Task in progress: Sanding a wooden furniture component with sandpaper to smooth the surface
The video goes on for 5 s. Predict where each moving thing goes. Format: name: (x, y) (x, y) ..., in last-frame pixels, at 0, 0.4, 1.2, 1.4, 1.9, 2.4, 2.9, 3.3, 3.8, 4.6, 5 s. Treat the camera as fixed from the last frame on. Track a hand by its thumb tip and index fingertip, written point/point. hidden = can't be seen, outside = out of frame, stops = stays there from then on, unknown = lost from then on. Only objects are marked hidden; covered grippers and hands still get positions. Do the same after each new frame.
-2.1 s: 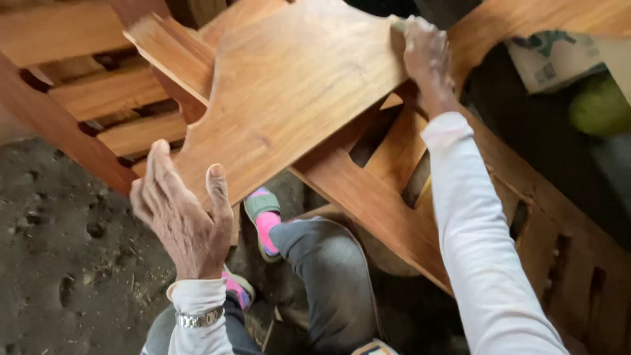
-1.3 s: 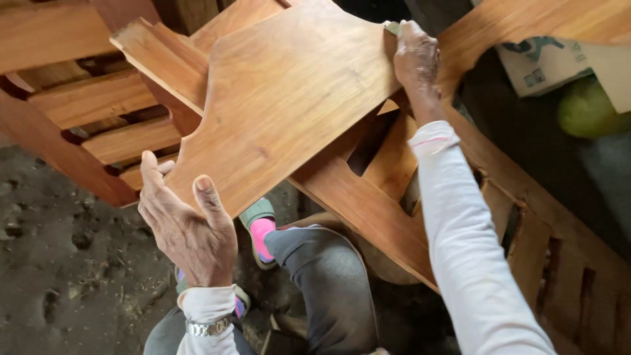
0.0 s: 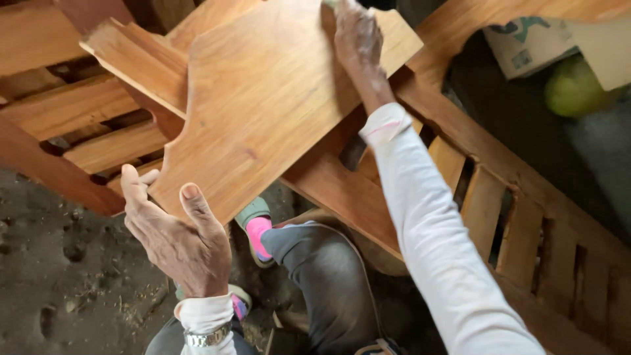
shaped wooden panel: (274, 99) (272, 97) (274, 101) (270, 100) (269, 100) (276, 91) (277, 91) (280, 98) (288, 95) (276, 96) (275, 88)
folded green sandpaper: (331, 5) (306, 5) (210, 57) (261, 18) (187, 57) (181, 131) (187, 129) (177, 78) (208, 85) (225, 182) (274, 101)
left hand: (189, 187)/(129, 172) (187, 191)/(126, 176) (183, 194)/(123, 176) (185, 198)/(126, 182) (180, 197)/(119, 181) (181, 194)/(116, 180) (173, 200)/(116, 180) (134, 219)/(128, 181) (84, 238)/(127, 182) (66, 243)/(109, 190) (155, 199)/(137, 169)
right hand: (346, 13)/(347, 11) (313, 17)/(305, 7) (231, 64)/(213, 52) (270, 22)/(262, 33) (198, 60)/(182, 59) (202, 149)/(180, 134) (204, 133)/(184, 132) (189, 73)/(180, 80) (224, 97)/(208, 81) (245, 179)/(221, 179) (275, 114)/(268, 96)

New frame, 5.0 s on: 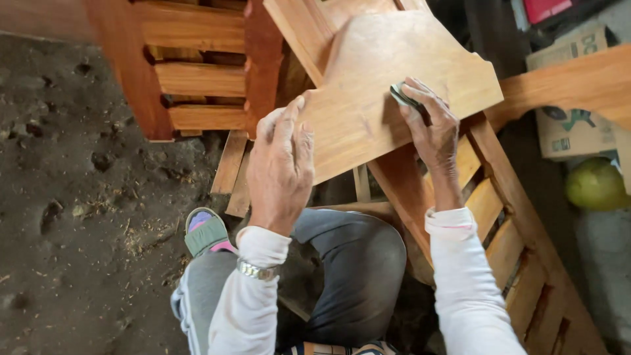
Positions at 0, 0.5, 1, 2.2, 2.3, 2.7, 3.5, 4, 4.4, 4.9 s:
folded green sandpaper: (403, 96) (402, 102) (403, 101) (512, 138) (515, 137) (521, 135) (525, 128) (534, 128) (543, 124) (539, 133)
left hand: (307, 128)/(301, 98) (314, 131)/(305, 107) (265, 100)/(268, 114) (399, 137)/(401, 95) (412, 121)/(406, 82) (476, 116)/(480, 93) (357, 81)/(316, 57) (466, 105)/(460, 73) (475, 97)/(474, 76) (409, 34)/(387, 4)
right hand: (398, 106)/(400, 90) (398, 115)/(400, 94) (403, 110)/(404, 92) (515, 144)/(510, 137) (518, 142)/(510, 136) (527, 142)/(522, 133) (533, 137)/(525, 124) (540, 140)/(529, 127) (552, 134)/(538, 124) (547, 144)/(534, 133)

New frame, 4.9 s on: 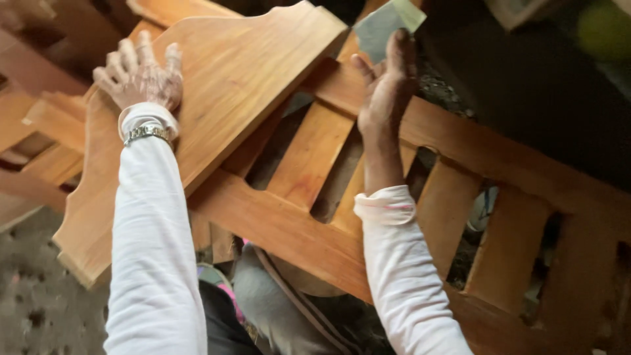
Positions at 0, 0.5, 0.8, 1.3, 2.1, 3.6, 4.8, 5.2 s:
folded green sandpaper: (388, 28) (399, 28) (387, 28) (371, 28) (264, 84) (355, 18) (349, 18) (342, 19)
left hand: (172, 47)/(141, 34) (344, 45)/(339, 15) (218, 54)/(195, 26) (119, 238)/(72, 210) (214, 181)/(177, 160) (294, 25)/(272, 8) (316, 45)/(297, 11) (142, 115)/(120, 84)
right hand: (402, 38)/(392, 27) (410, 38)/(397, 31) (399, 38)/(392, 28) (379, 42)/(382, 25) (274, 99)/(273, 90) (363, 34)/(362, 13) (358, 33)/(362, 18) (352, 37)/(346, 18)

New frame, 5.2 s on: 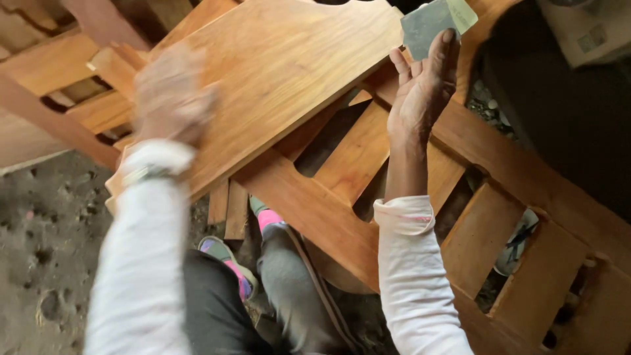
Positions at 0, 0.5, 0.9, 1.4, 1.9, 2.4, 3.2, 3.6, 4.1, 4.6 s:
shaped wooden panel: (251, 81) (246, 89) (246, 92) (266, 106) (289, 135) (298, 167) (288, 168) (322, 184) (337, 187) (325, 181)
folded green sandpaper: (437, 25) (420, 23) (435, 30) (460, 39) (506, 11) (455, 30) outside (492, 1) (485, 38) (452, 45)
left hand: (212, 90)/(192, 55) (149, 113)/(151, 163) (157, 122)/(150, 161) (168, 141)/(138, 169) (209, 226)/(160, 223) (248, 242)/(189, 223) (470, 87)/(454, 65) (297, 230)/(288, 219) (281, 281)/(271, 240) (265, 251)/(272, 215)
right hand: (447, 45)/(436, 23) (431, 42)/(428, 18) (448, 47)/(444, 25) (472, 56)/(462, 34) (466, 32)/(510, 23) (473, 48)/(465, 33) (452, 23)/(468, 24) (512, 27)/outside (499, 54)/(458, 47) (466, 54)/(448, 48)

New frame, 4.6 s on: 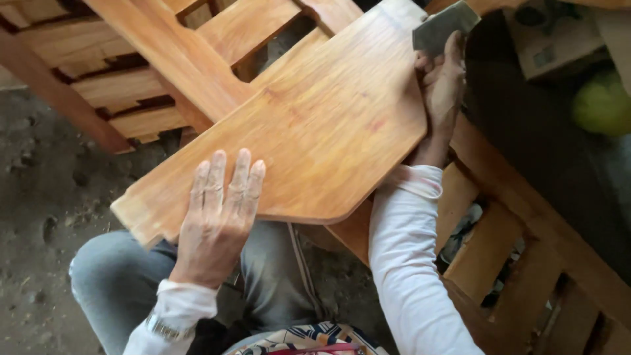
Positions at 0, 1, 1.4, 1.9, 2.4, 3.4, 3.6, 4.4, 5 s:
shaped wooden panel: (311, 138) (306, 135) (305, 119) (305, 119) (305, 119) (252, 135) (252, 138) (258, 142) (261, 140)
folded green sandpaper: (445, 28) (451, 29) (480, 38) (502, 53) (413, 32) (366, 10) (366, 9) (366, 10) (363, 22)
left hand: (239, 202)/(255, 161) (233, 194)/(185, 136) (384, 98)/(381, 58) (424, 81)/(431, 59) (202, 188)/(185, 140) (100, 167)/(65, 145) (103, 171)/(67, 146) (102, 174)/(86, 147) (104, 174)/(96, 152)
right hand: (456, 38)/(440, 31) (457, 37)/(459, 24) (501, 40)/(496, 42) (514, 67)/(502, 58) (400, 47)/(404, 35) (368, 16)/outside (365, 27)/(364, 17) (368, 23)/(372, 8) (381, 27)/(364, 12)

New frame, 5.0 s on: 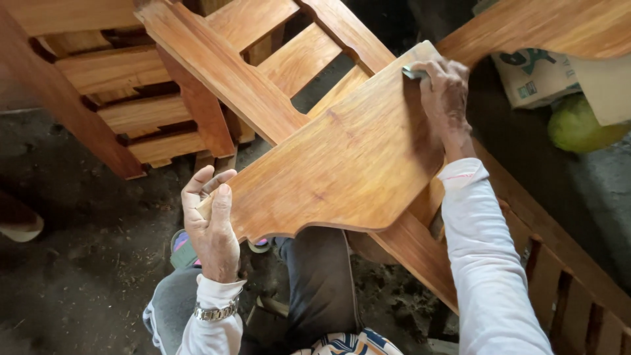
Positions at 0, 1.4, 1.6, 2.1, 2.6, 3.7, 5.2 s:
folded green sandpaper: (413, 72) (395, 77) (410, 70) (422, 58) (408, 62) (418, 57) (378, 86)
left hand: (223, 192)/(209, 172) (226, 190)/(215, 172) (224, 191)/(213, 173) (223, 190)/(216, 172) (223, 191)/(216, 173) (223, 190)/(218, 174) (227, 187)/(222, 171)
right hand: (427, 78)/(416, 65) (409, 76)/(400, 70) (423, 77)/(414, 64) (429, 68)/(422, 53) (415, 66)/(411, 63) (423, 64)/(422, 43) (392, 90)/(381, 78)

